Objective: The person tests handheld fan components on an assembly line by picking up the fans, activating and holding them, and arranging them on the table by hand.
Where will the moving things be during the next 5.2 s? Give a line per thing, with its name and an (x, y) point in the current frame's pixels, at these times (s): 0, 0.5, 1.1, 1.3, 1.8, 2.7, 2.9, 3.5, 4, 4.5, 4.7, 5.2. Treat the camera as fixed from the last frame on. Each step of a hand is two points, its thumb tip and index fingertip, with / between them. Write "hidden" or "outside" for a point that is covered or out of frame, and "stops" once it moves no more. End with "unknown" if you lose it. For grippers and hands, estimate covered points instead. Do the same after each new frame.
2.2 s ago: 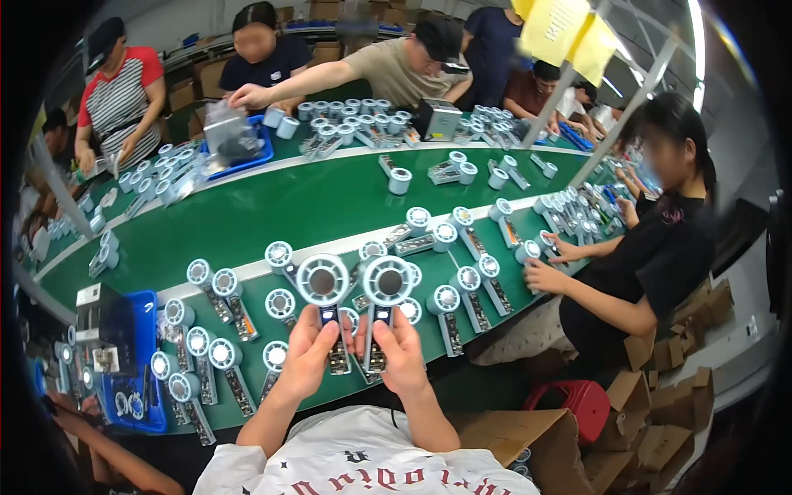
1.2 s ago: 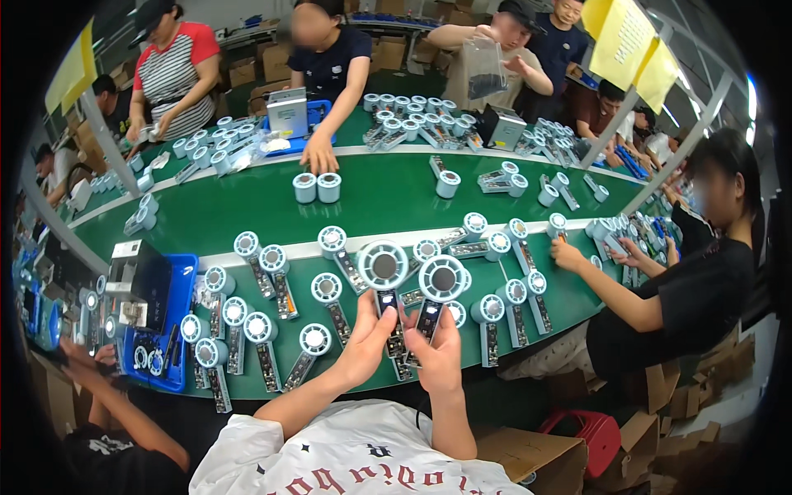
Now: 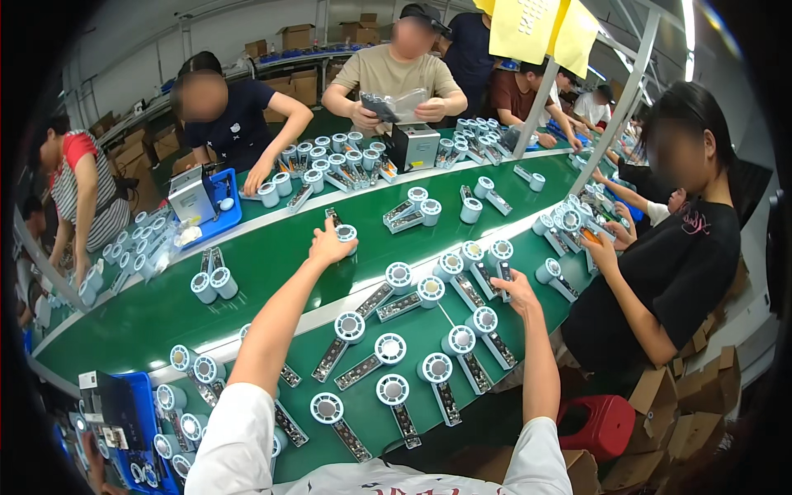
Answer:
light blue handheld fan: (342, 231) (346, 235) (487, 361) (473, 382) (407, 392) (373, 409) (365, 413) (362, 413) (360, 415) stops
light blue handheld fan: (342, 339) (342, 339) (343, 339) (344, 335) (303, 358) (297, 406) stops
left hand: (352, 244)/(327, 223) (345, 256)/(346, 232) (332, 339)/(325, 333) (337, 351)/(324, 350) (318, 393)/(321, 369) (322, 444)/(321, 405) (320, 447)/(319, 407) (319, 449)/(319, 412) (320, 450)/(319, 407) (318, 454)/(317, 409) (316, 453)/(316, 414) (308, 439)/(313, 405)
right hand: (492, 286)/(496, 276) (502, 283)/(507, 273) (456, 393)/(455, 369) (452, 407)/(449, 382) (404, 425)/(385, 381) unknown

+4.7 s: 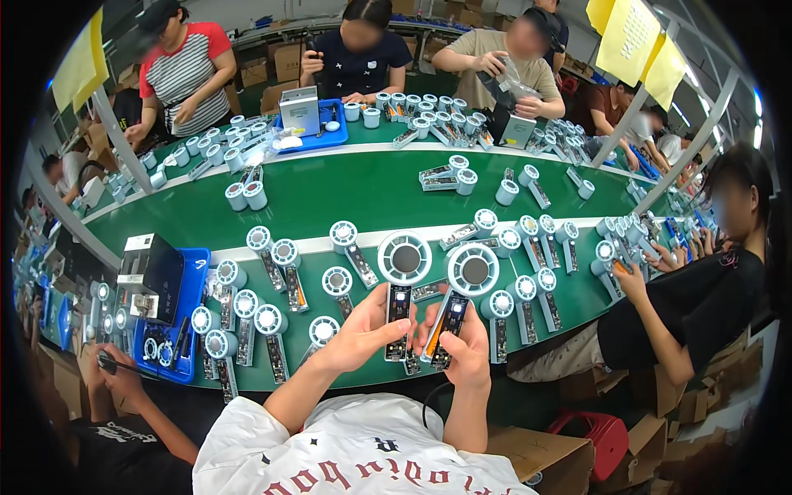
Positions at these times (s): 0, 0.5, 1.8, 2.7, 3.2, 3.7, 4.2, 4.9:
light blue handheld fan: (464, 290) (464, 290) (464, 291) (501, 310) (615, 320) (592, 315) (596, 282) (591, 286)
light blue handheld fan: (402, 280) (400, 280) hidden (449, 275) (589, 288) (599, 280) (571, 290) (571, 290)
light blue handheld fan: (507, 189) (507, 189) (507, 189) (507, 189) (507, 189) (498, 183) (504, 168) (624, 224)
light blue handheld fan: (532, 182) (532, 182) (532, 182) (532, 182) (532, 182) (532, 182) (532, 182) (497, 176)
right hand: (444, 335)/(442, 287) (452, 324)/(444, 286) (452, 321)/(443, 290) (458, 332)/(475, 307) (589, 324)/(600, 318) (578, 323)/(588, 315) (576, 312)/(580, 305) (573, 290)/(573, 283)

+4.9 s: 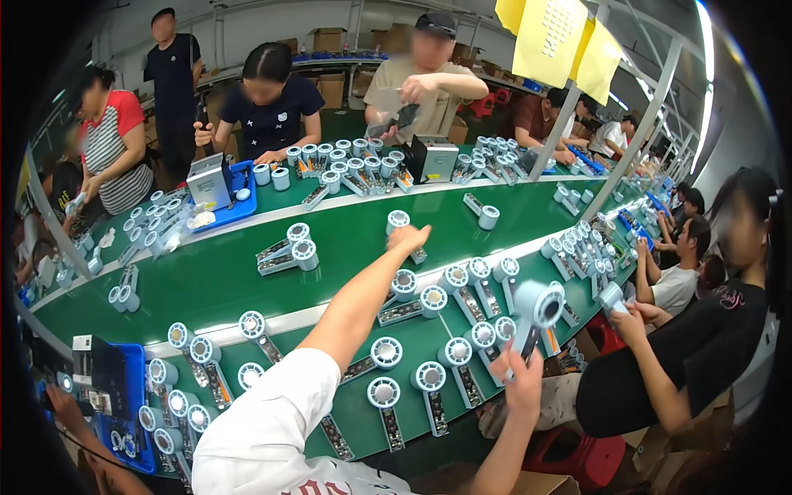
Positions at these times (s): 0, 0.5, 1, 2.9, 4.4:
light blue handheld fan: (533, 316) (488, 370) (331, 399) (311, 402) (312, 402)
light blue handheld fan: (403, 231) (361, 210) (280, 364) (277, 377) (281, 378)
left hand: (428, 233)/(413, 237) (363, 235)/(362, 243) (289, 403)/(291, 375) (289, 423)/(290, 382) (284, 414)/(288, 384)
right hand: (508, 354)/(508, 345) (454, 403)/(458, 363) (334, 428)/(322, 388) (320, 429)/(311, 394) (325, 424)/(313, 394)

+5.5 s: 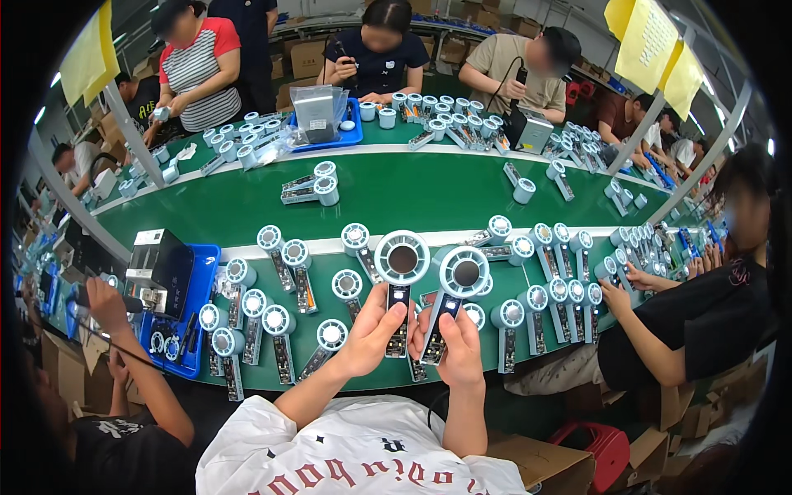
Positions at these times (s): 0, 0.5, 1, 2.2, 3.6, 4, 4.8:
light blue handheld fan: (455, 290) (455, 289) (466, 296) (623, 247) (605, 306) (599, 303) (599, 303)
light blue handheld fan: (401, 278) (402, 277) (402, 270) (607, 237) (617, 254) hidden hidden
light blue handheld fan: (521, 186) (521, 186) (521, 186) (521, 186) (483, 183) (433, 140) (210, 320)
left hand: (402, 308)/(411, 290) (404, 308)/(413, 287) (402, 304)/(409, 280) (468, 249)/(457, 234) (456, 181)/(463, 174) (392, 168)/(386, 151) (239, 325)/(240, 319)
right hand: (445, 318)/(431, 301) (443, 316)/(430, 299) (418, 337)/(431, 307) (614, 259)/(625, 255) (596, 318)/(602, 318) (593, 316)/(599, 310) (317, 306)/(320, 297)

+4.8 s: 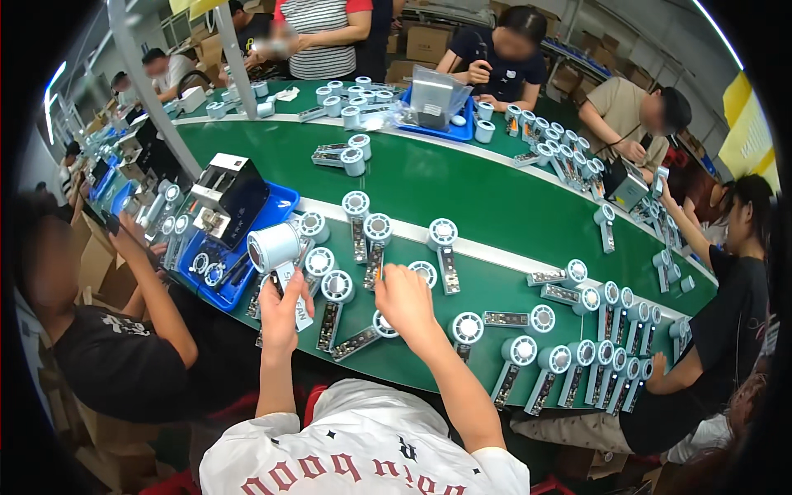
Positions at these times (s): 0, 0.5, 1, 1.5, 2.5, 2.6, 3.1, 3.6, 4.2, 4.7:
light blue handheld fan: (280, 262) (264, 258) (374, 253) (446, 274) (471, 285) stops
light blue handheld fan: (376, 244) (381, 235) (493, 265) (522, 308) (527, 313) (528, 314) (528, 314) (523, 315) stops
left hand: (298, 275)/(301, 269) (290, 279)/(291, 268) (378, 296)/(386, 267) (436, 315)/(449, 282) (463, 328)/(469, 293) (463, 329)/(469, 294) (461, 329)/(469, 292) (460, 331)/(470, 295) (464, 334)/(473, 299) (460, 329)/(471, 298)
right hand: (382, 283)/(388, 275) (371, 263)/(387, 262) (450, 299)/(464, 264) (489, 347)/(498, 308) (501, 355)/(507, 310) (506, 359)/(505, 311) (505, 354)/(506, 309) (496, 357)/(503, 312) (494, 355)/(499, 312) (493, 351)/(495, 315)

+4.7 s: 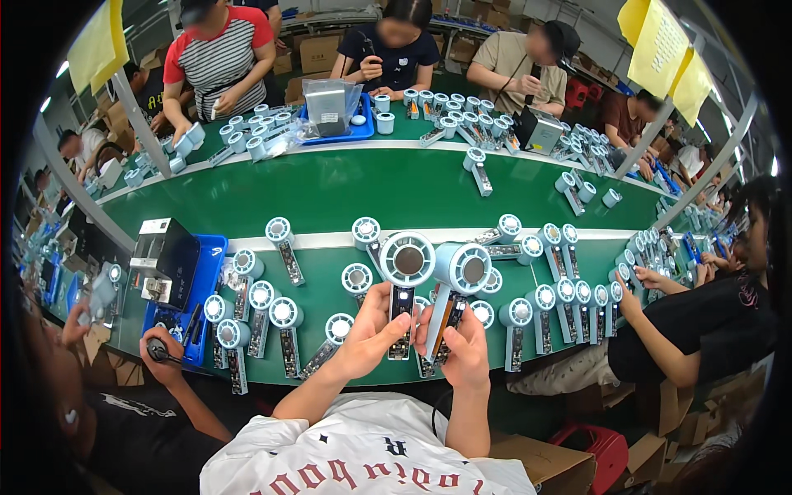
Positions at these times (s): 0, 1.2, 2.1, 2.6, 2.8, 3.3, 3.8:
light blue handheld fan: (405, 280) (404, 282) (407, 280) (429, 296) (428, 302) (432, 312) (414, 354)
light blue handheld fan: (458, 286) (459, 288) (471, 294) (478, 310) (479, 314) (479, 327) (465, 383)
left hand: (406, 317)/(407, 286) (402, 313)/(402, 287) (404, 312)/(402, 287) (420, 327)/(416, 299) (420, 337)/(421, 313) (419, 343)/(423, 318) (411, 335)/(426, 320)
right hand: (445, 328)/(436, 293) (457, 317)/(439, 292) (457, 326)/(446, 298) (451, 333)/(446, 317) (450, 339)/(446, 321) (443, 344)/(445, 323) (443, 360)/(446, 349)

